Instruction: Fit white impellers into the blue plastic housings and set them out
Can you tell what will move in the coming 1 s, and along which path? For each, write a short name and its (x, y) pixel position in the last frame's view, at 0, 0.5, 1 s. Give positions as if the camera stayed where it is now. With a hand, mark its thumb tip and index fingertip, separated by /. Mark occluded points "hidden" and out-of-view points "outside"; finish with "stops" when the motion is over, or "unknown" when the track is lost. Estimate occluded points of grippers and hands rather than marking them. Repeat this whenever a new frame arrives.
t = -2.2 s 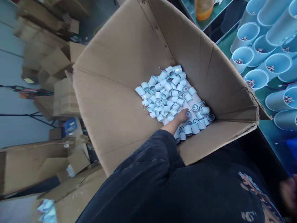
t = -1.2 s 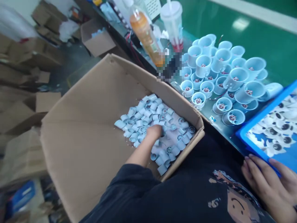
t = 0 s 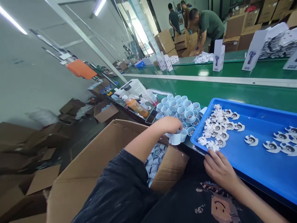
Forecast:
pair of light blue housings: (178, 136) (181, 136) (183, 140)
left hand: (174, 131)/(179, 133) (180, 130)/(183, 129) (180, 134)/(183, 134)

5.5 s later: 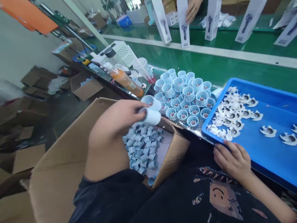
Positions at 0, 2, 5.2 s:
light blue plastic housing: hidden outside (294, 174)
left hand: (141, 113)/(147, 109) outside unknown

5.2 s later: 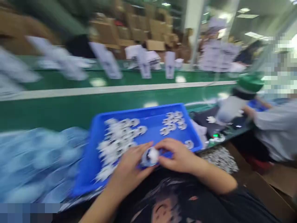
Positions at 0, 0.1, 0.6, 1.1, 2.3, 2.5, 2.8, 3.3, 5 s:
light blue plastic housing: (149, 157) (150, 157) (145, 155) (149, 156) (149, 157) (144, 158) (143, 161) (138, 163) (129, 167)
white impeller: (153, 155) (152, 155) (147, 154) hidden hidden (149, 155) (147, 159) (142, 161) hidden
right hand: (153, 162)/(147, 153) (155, 158)/(148, 154) (149, 158)/(146, 159) (151, 151)/(152, 157) (148, 153)/(152, 155) (149, 154)/(149, 152) (146, 169)/(143, 158) (144, 175)/(143, 157) (131, 176)/(108, 179)

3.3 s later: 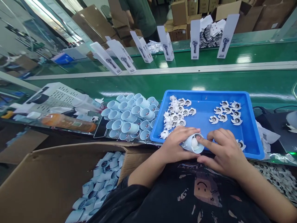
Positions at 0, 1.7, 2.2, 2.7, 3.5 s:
light blue plastic housing: (194, 144) (186, 142) hidden hidden (196, 127)
left hand: (203, 158)/(204, 132) (173, 118)/(197, 108) (160, 114)/(180, 103) (175, 118)/(178, 113) (194, 143)/(188, 114)
right hand: (199, 158)/(197, 140) (187, 151)/(175, 145) unknown

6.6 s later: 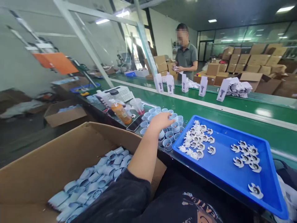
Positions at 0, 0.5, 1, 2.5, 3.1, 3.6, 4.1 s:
light blue plastic housing: hidden hidden (222, 163) (204, 139) (202, 140) (205, 148) (211, 162)
white impeller: (212, 150) (212, 150) (212, 150) (212, 150) (218, 161) stops
left hand: (175, 120)/(172, 115) (180, 114)/(177, 109) (221, 174)/(230, 157) (210, 146)/(205, 136) (211, 148)/(206, 135) (211, 158)/(210, 142) (216, 172)/(218, 156)

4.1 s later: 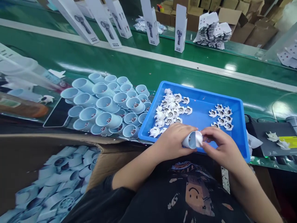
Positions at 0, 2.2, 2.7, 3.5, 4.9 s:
white dispenser with green cap: hidden hidden (296, 144) outside outside
light blue plastic housing: (190, 140) (196, 82) stops
white impeller: (199, 139) (198, 80) stops
light blue plastic housing: hidden (212, 140) (229, 164) (179, 120) (184, 124)
left hand: (197, 150)/(198, 132) (204, 149)/(221, 133) (242, 174)/(237, 161) (188, 124)/(183, 112) (191, 130)/(189, 118)

